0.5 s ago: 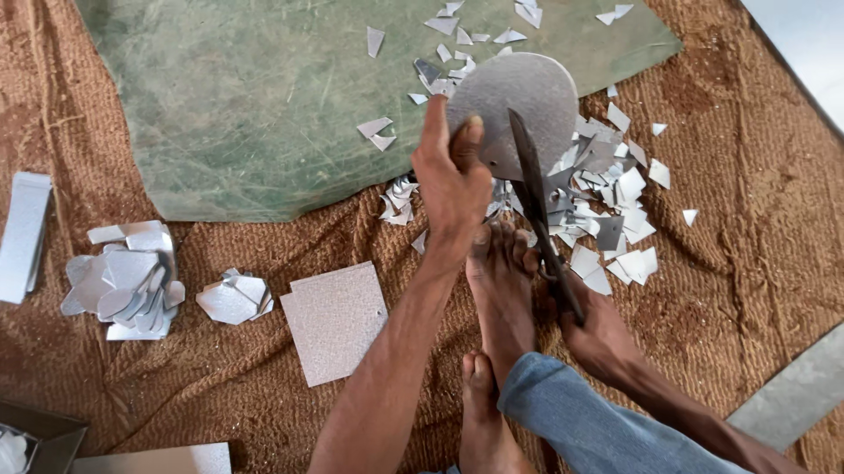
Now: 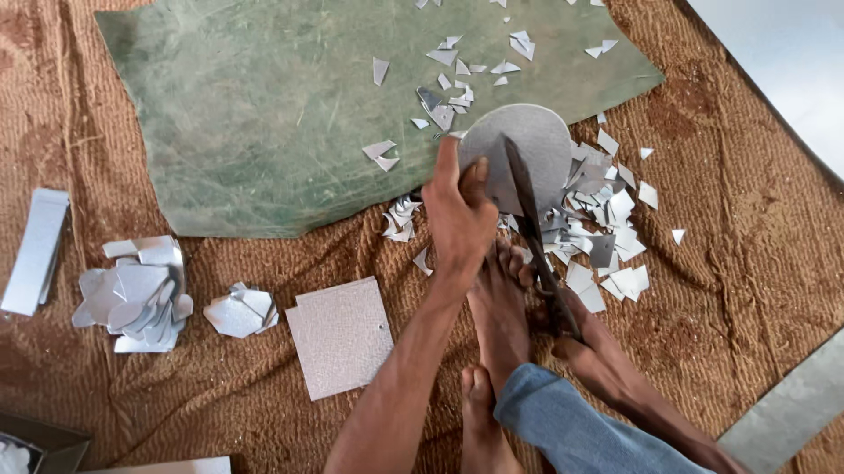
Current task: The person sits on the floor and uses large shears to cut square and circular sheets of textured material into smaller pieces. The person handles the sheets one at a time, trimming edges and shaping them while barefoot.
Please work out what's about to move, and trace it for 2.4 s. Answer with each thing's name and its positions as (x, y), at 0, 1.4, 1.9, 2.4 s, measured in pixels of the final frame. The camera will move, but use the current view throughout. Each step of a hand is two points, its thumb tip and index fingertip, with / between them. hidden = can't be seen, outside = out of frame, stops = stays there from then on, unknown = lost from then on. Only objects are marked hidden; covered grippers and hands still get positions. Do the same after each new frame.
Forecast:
round textured metal sheet: (513, 159) (512, 175) (514, 183) (516, 182)
left hand: (478, 165)/(474, 151) (484, 186)/(456, 143) (487, 195)/(461, 164) (485, 191)/(460, 154)
right hand: (564, 347)/(543, 285) (552, 318)/(538, 313) (550, 327)/(535, 308) (545, 312)/(536, 308)

